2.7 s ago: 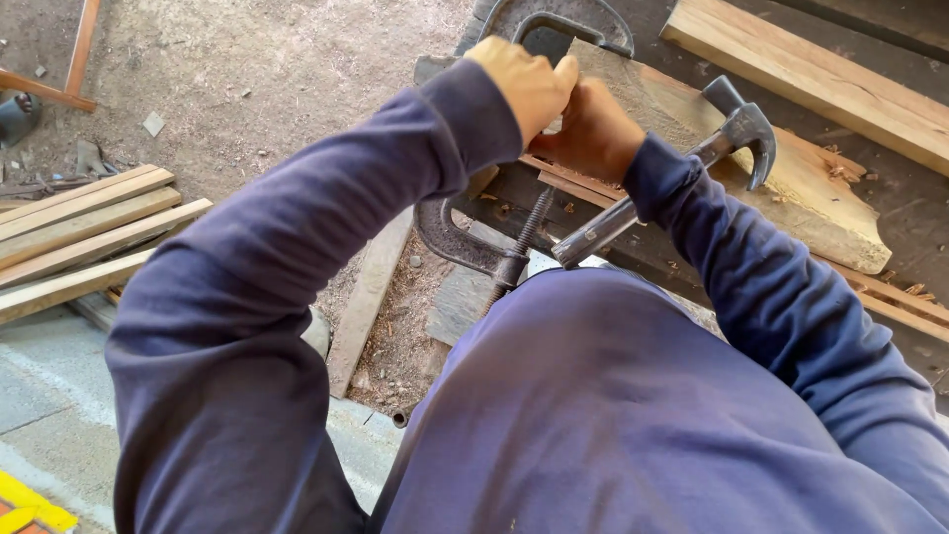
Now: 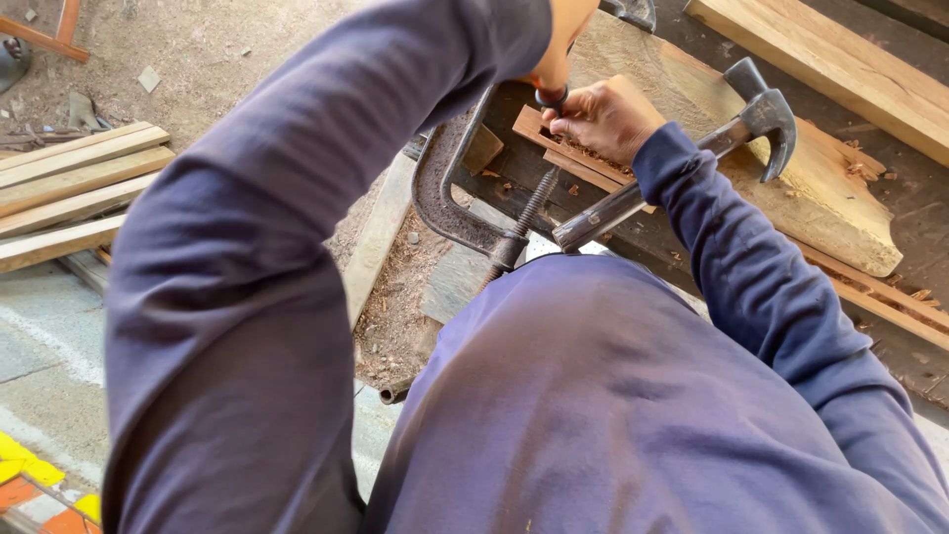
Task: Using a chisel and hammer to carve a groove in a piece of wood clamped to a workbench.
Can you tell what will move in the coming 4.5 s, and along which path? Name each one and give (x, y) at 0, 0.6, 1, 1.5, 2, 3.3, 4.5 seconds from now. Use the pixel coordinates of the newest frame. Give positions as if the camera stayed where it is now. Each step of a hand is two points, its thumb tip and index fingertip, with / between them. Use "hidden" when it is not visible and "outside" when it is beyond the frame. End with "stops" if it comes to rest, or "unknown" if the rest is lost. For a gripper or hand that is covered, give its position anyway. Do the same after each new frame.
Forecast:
red-handled chisel: (552, 98) hidden hidden hidden (527, 168) (491, 232) (510, 219)
right hand: (552, 128)/(545, 119) (554, 142)/(550, 135) (556, 153)/(546, 134) (562, 148)/(554, 133) (601, 119)/(589, 104) (558, 241)/(546, 228) (531, 244)/(525, 224)

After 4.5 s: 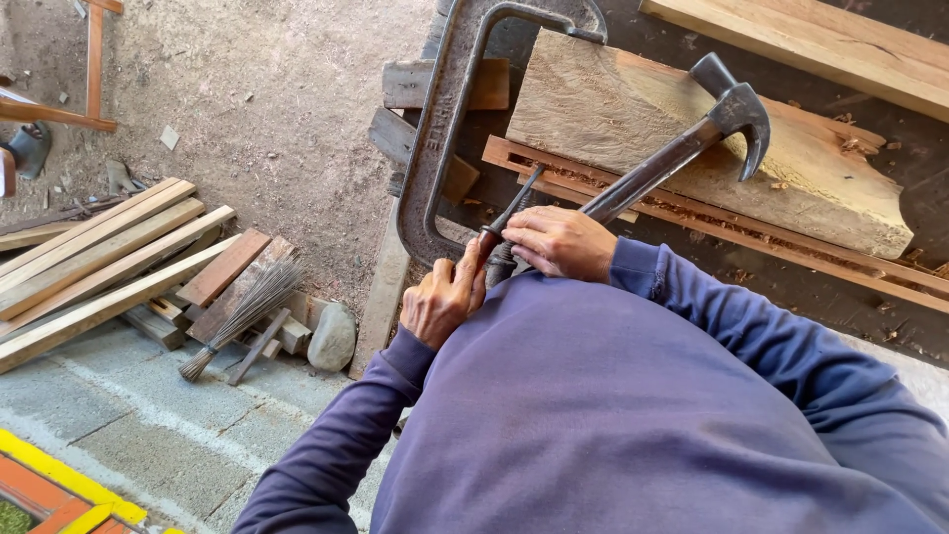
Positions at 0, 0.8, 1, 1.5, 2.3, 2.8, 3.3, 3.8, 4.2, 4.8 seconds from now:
red-handled chisel: (491, 233) (496, 225) (498, 211) (499, 194) (494, 192) (475, 202) (468, 204) (470, 210) (474, 209) (490, 202)
left hand: (479, 271)/(472, 238) (493, 260)/(472, 257) (496, 250)/(474, 243) (479, 222)/(474, 203) (479, 208)/(471, 188) (454, 225)/(446, 210) (468, 240)/(450, 229) (472, 239)/(457, 222) (478, 238)/(461, 224) (478, 227)/(470, 207)
right hand: (514, 254)/(506, 236) (476, 262)/(457, 232) (464, 244)/(472, 229) (456, 207)/(478, 205) (458, 210)/(472, 196) (441, 200)/(457, 197) (435, 209)/(454, 209) (440, 212)/(458, 211) (442, 211)/(462, 211) (453, 206)/(473, 203)

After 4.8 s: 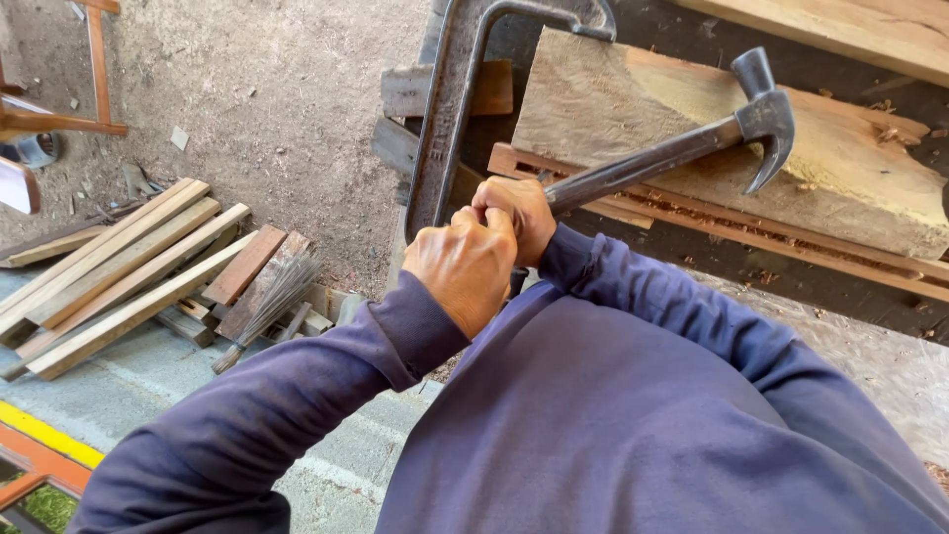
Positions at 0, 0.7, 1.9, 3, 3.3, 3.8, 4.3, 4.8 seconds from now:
red-handled chisel: (504, 217) (506, 202) (489, 246) (494, 234) (498, 225) (487, 192) (475, 159) (459, 222)
left hand: (493, 251)/(482, 228) (504, 220)/(492, 204) (480, 276)/(471, 255) (491, 267)/(478, 249) (489, 252)/(481, 235) (495, 229)/(483, 229) (484, 163)/(486, 172) (432, 216)/(441, 229)
right hand: (463, 220)/(485, 215) (476, 209)/(492, 206) (464, 245)/(476, 236) (467, 249)/(481, 235) (467, 235)/(486, 224) (469, 212)/(490, 201) (459, 179)/(455, 155) (454, 233)/(461, 215)

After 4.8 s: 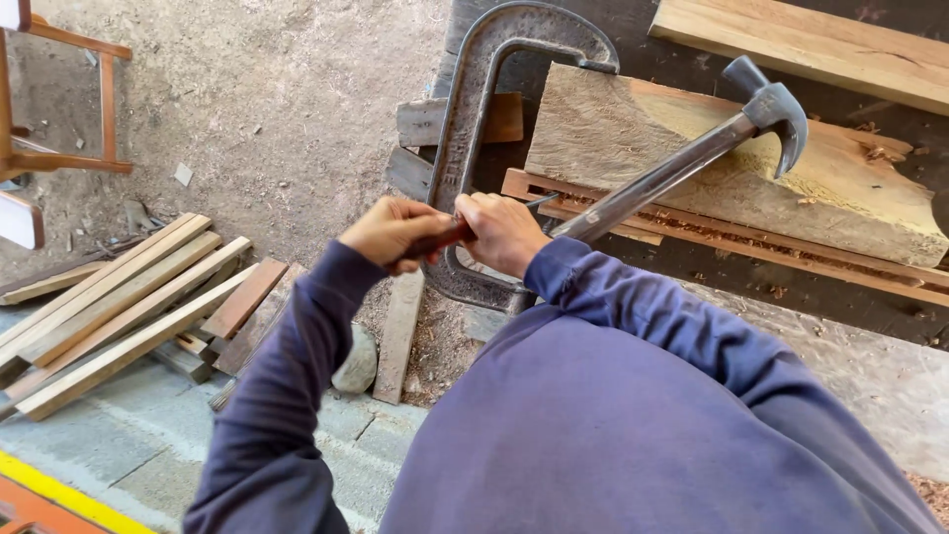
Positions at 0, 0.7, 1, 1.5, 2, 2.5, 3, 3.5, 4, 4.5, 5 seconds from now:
red-handled chisel: (469, 227) (489, 250) (496, 231) (503, 236) (509, 241) (503, 270) (514, 248) (504, 258) (509, 269) (502, 246) (510, 239)
left hand: (444, 220)/(452, 233) (482, 275)/(469, 262) (500, 247)/(483, 244) (510, 213)/(490, 214) (509, 273)/(491, 260) (485, 297)/(481, 278) (505, 250)/(500, 250) (498, 268)/(483, 261) (496, 281)/(495, 275) (496, 246)/(500, 250) (504, 236)/(509, 244)
right hand: (463, 239)/(470, 222) (480, 256)/(480, 242) (488, 236)/(496, 222) (491, 220)/(498, 205) (480, 239)/(498, 242) (482, 294)/(490, 278) (487, 254)/(501, 244) (486, 273)/(490, 256) (480, 282)/(491, 264) (488, 252)/(495, 238) (481, 262)/(500, 232)

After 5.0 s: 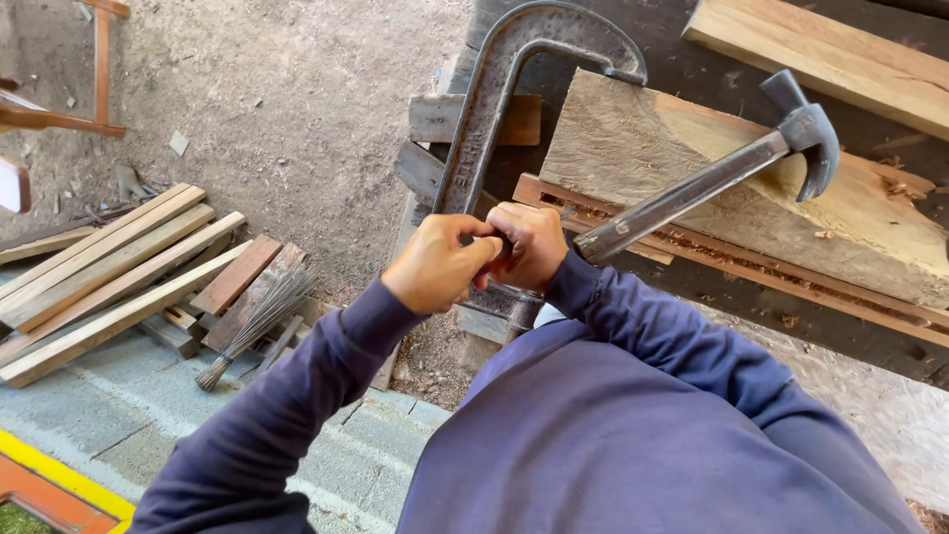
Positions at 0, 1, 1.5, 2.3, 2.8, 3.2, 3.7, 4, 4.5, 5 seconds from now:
red-handled chisel: (501, 246) (478, 269) (725, 367) (811, 257) (527, 173) (501, 170) (484, 166) (477, 159) (481, 173) (484, 170)
metal claw hammer: (721, 177) (721, 177) (754, 142) (600, 144) (388, 312) (346, 309) (361, 289) (297, 229) (300, 219) (325, 223)
left hand: (495, 244)/(500, 251) (452, 240)/(468, 261) (776, 161)/(755, 138) (644, 199)/(618, 183) (418, 319)/(421, 313) (388, 316)/(388, 306) (387, 299)/(363, 257) (334, 232)/(271, 184) (345, 228)/(279, 177) (361, 231)/(299, 176)
right hand: (471, 267)/(492, 238) (475, 281)/(475, 247) (688, 388)/(725, 352) (802, 271)/(843, 227) (513, 198)/(521, 153) (492, 200)/(495, 151) (480, 197)/(487, 150) (478, 196)/(483, 150) (479, 205)/(485, 159) (486, 203)/(483, 160)

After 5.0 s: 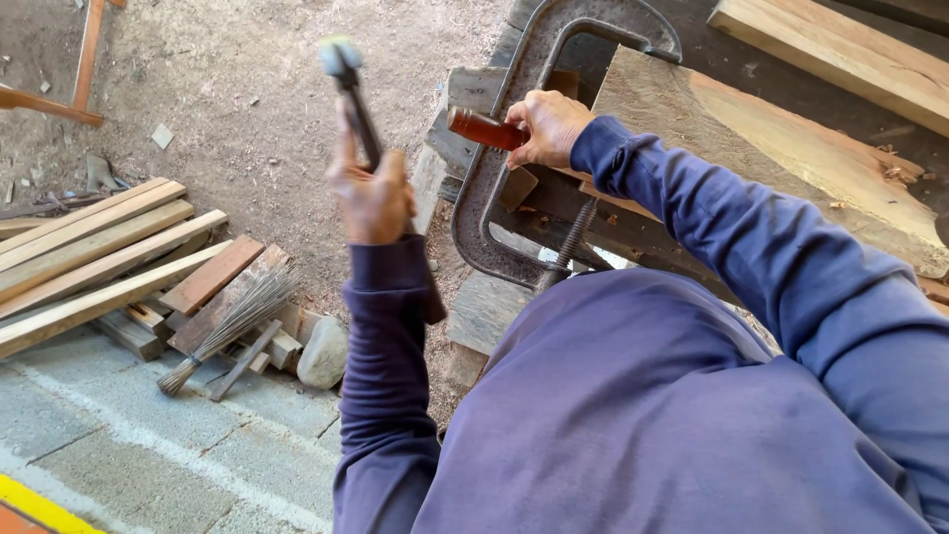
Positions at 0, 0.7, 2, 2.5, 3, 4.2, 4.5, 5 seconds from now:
red-handled chisel: (509, 138) (515, 139) (539, 121) (513, 131) (512, 134) (518, 125) (520, 130) (517, 137)
metal claw hammer: (369, 148) (337, 162) (390, 198) (406, 172) (401, 175) (335, 186) (427, 190) (428, 188)
left hand: (402, 162)/(349, 102) (366, 169)/(306, 115) (416, 207)/(368, 152) (417, 186)/(370, 123) (414, 183)/(364, 126) (373, 194)/(315, 130) (441, 183)/(413, 143) (446, 204)/(413, 133)
right hand: (508, 168)/(506, 132) (519, 174)/(525, 139) (534, 155)/(533, 119) (516, 165)/(519, 130) (515, 169)/(518, 130) (509, 159)/(508, 137) (510, 162)/(509, 143) (510, 167)/(514, 152)

